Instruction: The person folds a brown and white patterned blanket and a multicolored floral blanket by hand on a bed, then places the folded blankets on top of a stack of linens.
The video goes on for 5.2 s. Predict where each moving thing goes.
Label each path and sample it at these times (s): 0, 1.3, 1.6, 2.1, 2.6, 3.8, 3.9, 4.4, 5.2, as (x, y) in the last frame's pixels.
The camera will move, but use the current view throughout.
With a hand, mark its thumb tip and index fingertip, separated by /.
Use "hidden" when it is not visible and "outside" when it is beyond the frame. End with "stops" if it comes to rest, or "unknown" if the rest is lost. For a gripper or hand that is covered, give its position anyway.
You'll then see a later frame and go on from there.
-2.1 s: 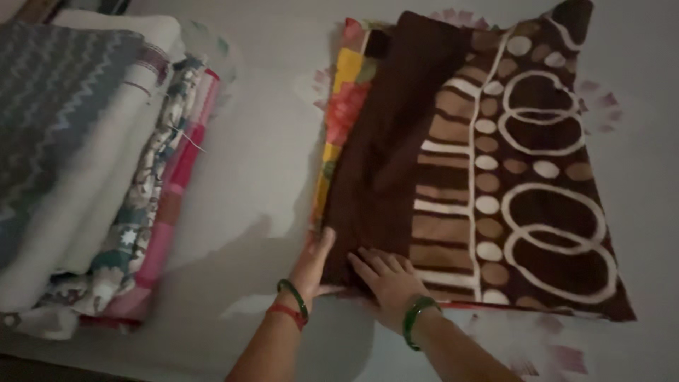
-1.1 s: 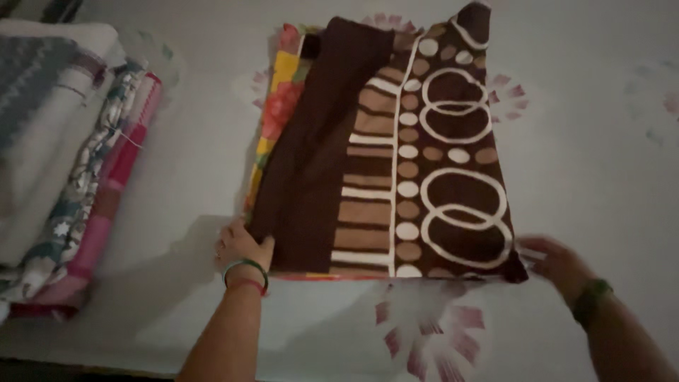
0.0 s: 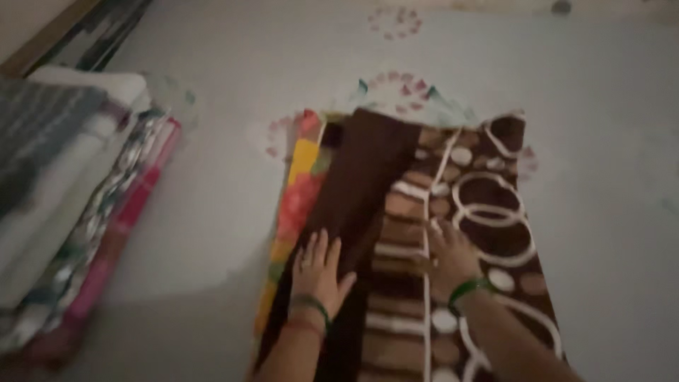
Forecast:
brown and white patterned blanket: (414, 265) (399, 158) (396, 151) (393, 156) (388, 154) (418, 194) (416, 201) (410, 228) (405, 251)
left hand: (350, 276)/(333, 239) (318, 125)/(307, 119) (307, 124)/(299, 123) (300, 118)/(278, 118) (293, 118)/(281, 129) (311, 186)/(299, 187) (308, 182)/(299, 189) (295, 283)/(291, 279) (274, 358)/(259, 346)
right hand: (420, 257)/(432, 220) (406, 133)/(412, 123) (411, 141)/(414, 128) (465, 109)/(471, 117) (476, 121)/(480, 125) (414, 211)/(429, 185) (415, 211)/(431, 187) (410, 266)/(421, 234) (409, 351)/(412, 303)

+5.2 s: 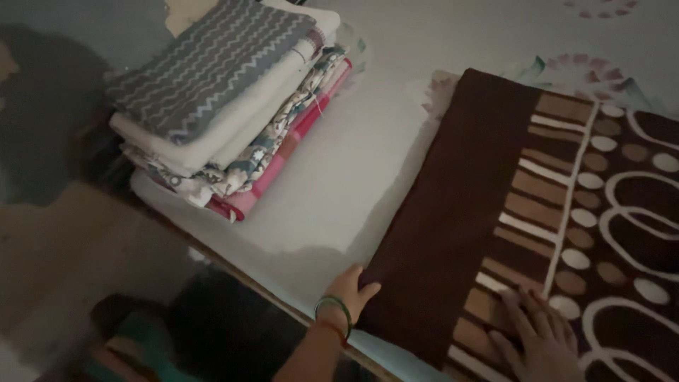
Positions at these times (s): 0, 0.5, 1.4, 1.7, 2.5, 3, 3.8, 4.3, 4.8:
brown and white patterned blanket: (536, 239) (488, 234) (488, 234) (488, 234) (488, 234) (488, 234) (585, 82) outside (668, 321)
multicolored floral blanket: hidden hidden hidden hidden hidden hidden hidden outside (509, 186)
left hand: (379, 284)/(362, 271) (486, 305)/(467, 261) (464, 211)/(445, 177) (473, 180)/(465, 147) (482, 95)/(470, 73) (459, 75)/(453, 59) (470, 11)/(438, 13) outside (359, 219)/(368, 204)
right hand: (495, 329)/(510, 290) (492, 316)/(521, 277) (561, 243)/(597, 226) (533, 208)/(564, 184) (551, 188)/(586, 183) (602, 147)/(635, 137) outside outside outside

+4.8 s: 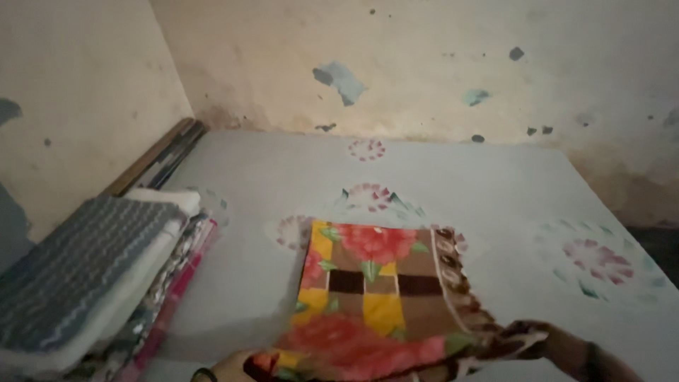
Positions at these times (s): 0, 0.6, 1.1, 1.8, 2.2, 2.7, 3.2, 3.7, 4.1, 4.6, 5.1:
brown and white patterned blanket: (493, 355) (417, 314) (410, 260) (404, 260) (407, 259) (407, 259) (410, 288) (415, 286) (415, 287) (371, 320) (223, 276)
multicolored floral blanket: (377, 297) (392, 258) (396, 217) hidden hidden hidden hidden hidden (329, 213) (246, 268) outside
left hand: (273, 374)/(279, 357) (295, 294)/(295, 288) (326, 219)/(321, 220) (331, 230)/(320, 230) (371, 246)/(359, 230) (363, 252)/(343, 238) (333, 275)/(313, 285) (353, 254)/(336, 259) (352, 246)/(336, 242) (278, 303)/(261, 295) (47, 346)/(54, 341)
right hand: (548, 309)/(546, 307) (529, 318)/(528, 317) (498, 248)/(505, 253) (474, 251)/(486, 256) (447, 256)/(457, 237) (458, 256)/(479, 243) (489, 283)/(497, 299) (483, 251)/(484, 258) (487, 241)/(495, 244) (424, 249)/(432, 243) (237, 185)/(257, 173)

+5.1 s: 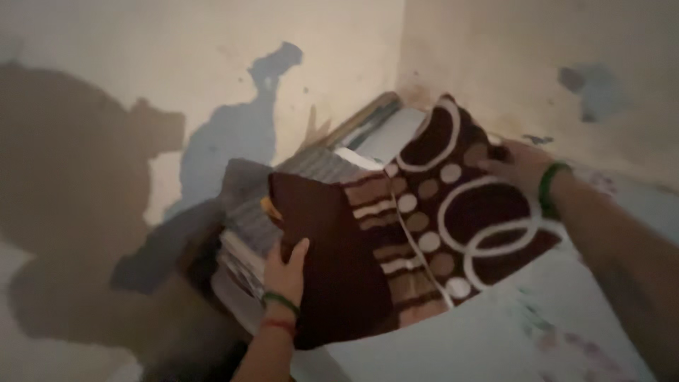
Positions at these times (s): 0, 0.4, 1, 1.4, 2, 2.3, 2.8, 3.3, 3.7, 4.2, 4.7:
brown and white patterned blanket: (398, 239) (339, 216) (344, 217) (350, 237) (351, 232) stops
left hand: (307, 243)/(300, 239) (270, 241)/(250, 255) (257, 199)/(249, 202) (259, 238)/(245, 246) (257, 233)/(230, 234) (290, 215)/(276, 194) (306, 184)/(295, 165) (338, 166)/(332, 154) (306, 183)/(296, 166) (292, 224)/(280, 201) (302, 237)/(293, 217)
right hand: (478, 166)/(492, 159) (409, 137)/(428, 118) (389, 180)/(393, 179) (374, 195)/(379, 201) (373, 199)/(397, 192) (340, 195)/(355, 169) (349, 184)/(365, 165) (354, 185)/(374, 173) (330, 190)/(349, 172) (285, 261)/(293, 236) (297, 276)/(305, 251)

